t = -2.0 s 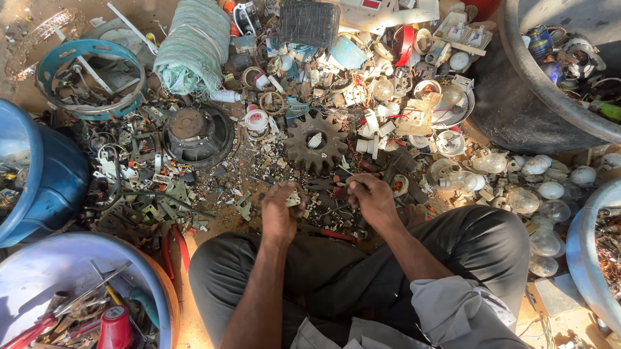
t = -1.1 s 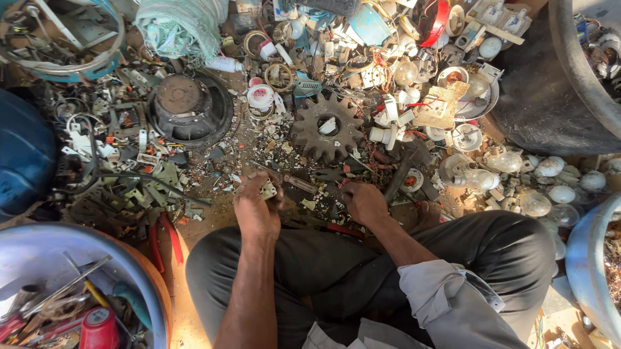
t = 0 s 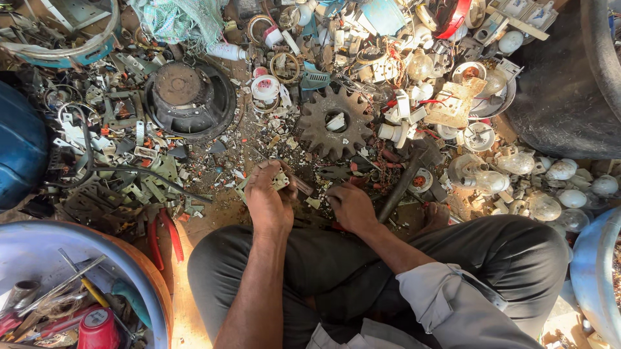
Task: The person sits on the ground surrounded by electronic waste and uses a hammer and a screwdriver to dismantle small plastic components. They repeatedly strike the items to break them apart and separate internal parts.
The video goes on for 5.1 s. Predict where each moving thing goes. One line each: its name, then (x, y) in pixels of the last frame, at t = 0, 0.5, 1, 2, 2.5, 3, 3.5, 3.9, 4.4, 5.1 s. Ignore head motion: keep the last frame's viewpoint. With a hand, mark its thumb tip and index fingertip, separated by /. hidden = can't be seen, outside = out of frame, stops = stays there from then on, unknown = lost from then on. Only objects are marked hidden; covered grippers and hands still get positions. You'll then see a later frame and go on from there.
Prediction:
small white plastic switch block: (279, 180) (285, 181) (310, 189) (313, 186) (314, 184) (321, 189) (323, 191) (334, 192) (335, 196) (340, 200)
handful of small dark metal scraps: hidden hidden hidden hidden (372, 212) (402, 230) (447, 235) hidden hidden hidden
left hand: (273, 165)/(277, 165) (279, 163)/(283, 164) (300, 168)/(315, 178) (303, 164)/(320, 175) (305, 162)/(320, 173) (316, 169)/(328, 178) (316, 169)/(330, 179) (326, 174)/(343, 180) (329, 186)/(345, 182) (335, 181)/(343, 192)
right hand: (330, 199)/(328, 193) (354, 182)/(354, 177) outside (351, 209)/(349, 205) (360, 212)/(361, 207) (386, 227)/(392, 224) (460, 235)/(462, 230) outside (382, 220)/(384, 200) (348, 209)/(348, 208)

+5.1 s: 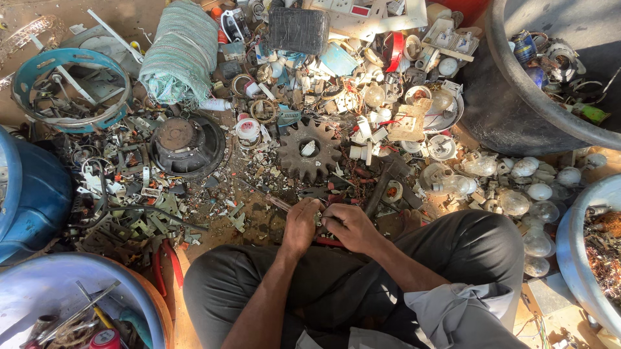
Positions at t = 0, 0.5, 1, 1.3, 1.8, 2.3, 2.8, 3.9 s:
small white plastic switch block: (318, 217) (304, 208) (304, 217) (320, 229) (294, 220) (301, 208) (302, 213) (275, 203)
left hand: (313, 202)/(322, 211) (296, 198)/(313, 193) (293, 190)/(307, 206) (306, 200)/(327, 217) (271, 193)/(298, 207) (287, 187)/(305, 192) (297, 199)/(318, 192) (269, 193)/(282, 194)
right hand: (324, 224)/(325, 223) (332, 219)/(328, 215) (357, 209)/(352, 209) (342, 213)/(332, 214) (340, 214)/(337, 220) (601, 208)/(585, 202) (475, 216)/(476, 207) (350, 223)/(346, 220)

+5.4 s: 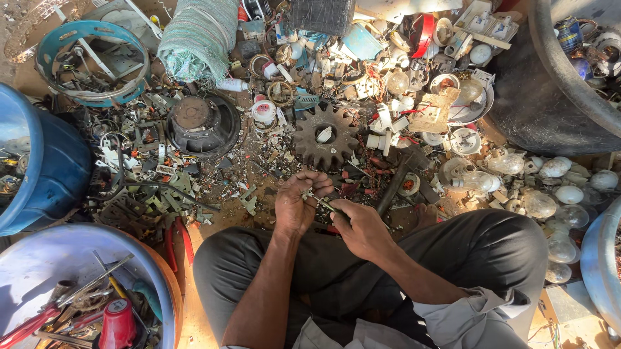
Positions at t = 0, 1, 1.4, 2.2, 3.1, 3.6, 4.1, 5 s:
small white plastic switch block: (309, 196) (314, 203) (314, 205) (321, 210) (318, 209) (313, 196) (326, 180) (343, 184)
green-handled screwdriver: (330, 207) (332, 211) (332, 213) (338, 215) (335, 215) (333, 208) (341, 198) (349, 177)
left hand: (309, 181)/(315, 175) (317, 188)/(328, 187) (317, 190)/(328, 188) (325, 198)/(337, 200) (321, 191)/(332, 198) (308, 181)/(327, 181) (310, 178)/(320, 181) (333, 193)/(338, 190)
right hand: (331, 215)/(330, 204) (335, 220)/(329, 207) (336, 219)/(327, 212) (344, 221)/(334, 222) (338, 223)/(329, 218) (332, 217)/(327, 205) (340, 205)/(339, 188) (346, 184)/(344, 185)

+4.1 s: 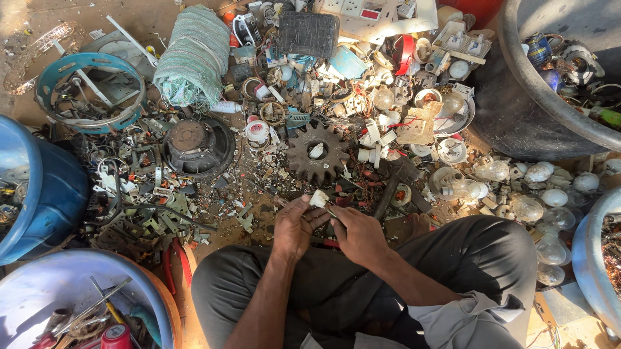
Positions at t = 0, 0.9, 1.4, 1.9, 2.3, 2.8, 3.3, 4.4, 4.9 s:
small white plastic switch block: (318, 199) (336, 201) (450, 255) hidden hidden hidden hidden hidden hidden
green-handled screwdriver: (334, 215) (341, 194) (467, 253) (423, 232) (372, 242) outside (388, 197) (377, 205) (377, 213)
left hand: (303, 197)/(312, 199) (326, 211)/(331, 208) (307, 207)/(318, 199) (324, 214)/(337, 214) (317, 228)/(343, 224) (314, 226)/(314, 210) (302, 210)/(299, 207) (341, 216)/(344, 210) (337, 221)/(342, 210)
right hand: (333, 223)/(331, 206) (338, 201)/(337, 202) (467, 279)/(463, 260) (418, 259)/(407, 253) (377, 246)/(377, 237) (614, 256)/(612, 249) (383, 203)/(385, 206) (369, 219)/(363, 206) (366, 228)/(361, 216)

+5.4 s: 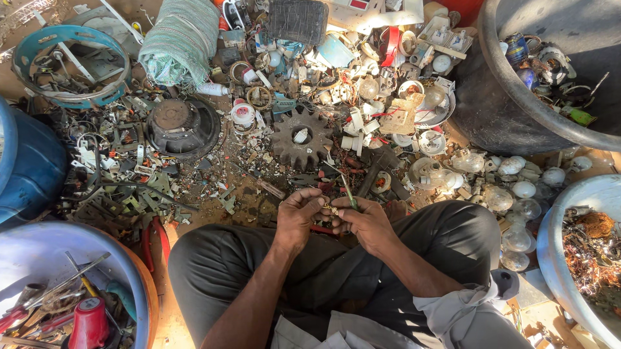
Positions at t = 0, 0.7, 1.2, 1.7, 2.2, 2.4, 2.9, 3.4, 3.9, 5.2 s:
green-handled screwdriver: (349, 194) (351, 196) (355, 191) (345, 201) (343, 202) (346, 199) (345, 198) (343, 198) (336, 205) (357, 207)
small brass contact assembly: (329, 209) (332, 210) (329, 205) (328, 210) (329, 207) (329, 208) (331, 210) (330, 212) (327, 221) (340, 216)
right hand: (341, 211)/(334, 204) (339, 215)/(335, 202) (345, 204)/(339, 199) (335, 213)/(331, 201) (334, 213)/(329, 202) (336, 211)/(331, 207) (338, 210)/(330, 209) (338, 211)/(332, 215) (333, 219)/(330, 226) (351, 205)/(341, 218)

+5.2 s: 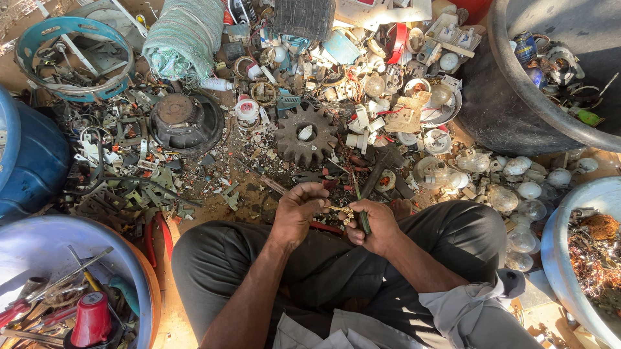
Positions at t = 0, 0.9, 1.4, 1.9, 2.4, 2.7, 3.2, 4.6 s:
green-handled screwdriver: (361, 206) (355, 197) (354, 199) (355, 196) (354, 194) (353, 192) (350, 197) (347, 201)
small brass contact assembly: (343, 214) (342, 217) (338, 216) (335, 212) (343, 213) (341, 210) (335, 205) (336, 207)
left hand: (322, 201)/(324, 189) (329, 209)/(332, 212) (322, 205)/(329, 211) (323, 205)/(328, 210) (333, 208)/(339, 205) (335, 208)/(340, 201) (336, 207)/(336, 200) (332, 202)/(336, 201)
right hand: (354, 203)/(344, 216) (345, 203)/(346, 217) (344, 204)/(344, 217) (343, 208)/(341, 212) (346, 202)/(351, 213) (347, 202)/(349, 211) (341, 206)/(338, 208) (338, 211)/(339, 207)

